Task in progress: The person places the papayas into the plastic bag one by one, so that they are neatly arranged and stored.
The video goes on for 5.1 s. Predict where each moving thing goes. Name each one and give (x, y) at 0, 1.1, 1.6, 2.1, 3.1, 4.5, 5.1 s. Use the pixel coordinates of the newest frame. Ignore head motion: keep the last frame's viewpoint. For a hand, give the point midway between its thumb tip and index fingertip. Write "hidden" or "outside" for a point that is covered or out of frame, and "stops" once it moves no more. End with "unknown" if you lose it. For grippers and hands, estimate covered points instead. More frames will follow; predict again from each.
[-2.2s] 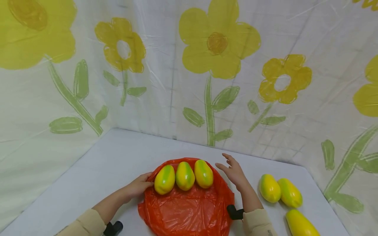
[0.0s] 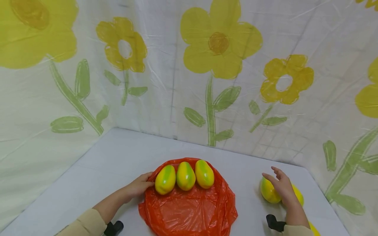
yellow-green papaya: (270, 189) (268, 189) (265, 187) (264, 188) (263, 187) (240, 184) (218, 189)
right hand: (266, 169) (262, 177) (259, 178) (259, 179) (258, 177) (237, 174) (214, 178)

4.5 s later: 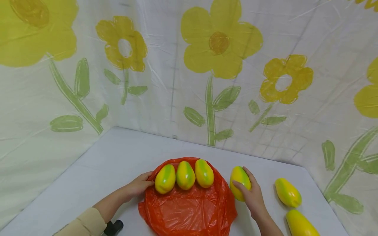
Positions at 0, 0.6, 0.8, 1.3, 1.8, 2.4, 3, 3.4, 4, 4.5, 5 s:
yellow-green papaya: (240, 184) (218, 188) (209, 191) (188, 197) (168, 208) (164, 211) (163, 213) (163, 214) (163, 214) (166, 214) (167, 213)
right hand: (237, 174) (214, 177) (205, 178) (185, 184) (165, 195) (161, 198) (159, 202) (159, 203) (158, 204) (163, 202) (180, 197)

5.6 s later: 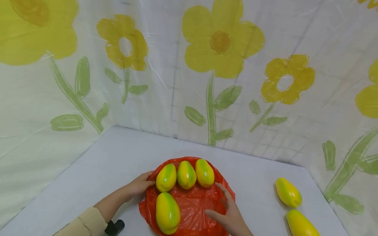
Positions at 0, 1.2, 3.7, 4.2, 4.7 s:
yellow papaya: (301, 225) (301, 225) (301, 222) (299, 217) (296, 212)
right hand: (209, 193) (281, 198) (294, 219) unknown

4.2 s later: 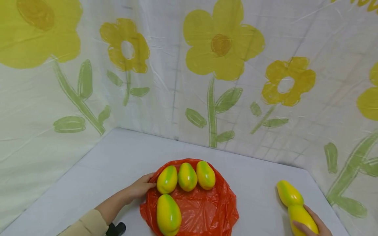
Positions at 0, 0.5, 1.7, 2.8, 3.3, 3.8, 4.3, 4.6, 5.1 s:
yellow papaya: (300, 220) (297, 215) (248, 198) (203, 205) (195, 209) (192, 211) (190, 213) (190, 212) (193, 211)

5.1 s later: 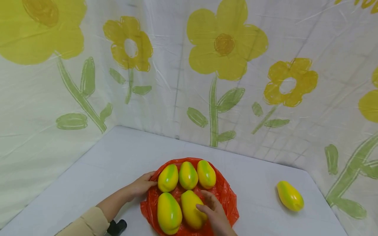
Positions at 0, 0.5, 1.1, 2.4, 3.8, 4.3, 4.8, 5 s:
yellow-green papaya: (291, 196) (291, 196) (291, 196) (291, 196) (289, 194) (289, 195) (282, 192) (280, 190)
right hand: (196, 195) (223, 186) (250, 181) (294, 184) (285, 184) (286, 184) unknown

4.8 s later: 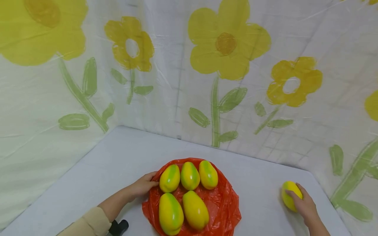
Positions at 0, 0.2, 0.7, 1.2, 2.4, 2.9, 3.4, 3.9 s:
yellow-green papaya: (285, 194) (282, 192) (275, 189) (264, 188) (227, 199) (217, 204) (215, 207) (214, 208)

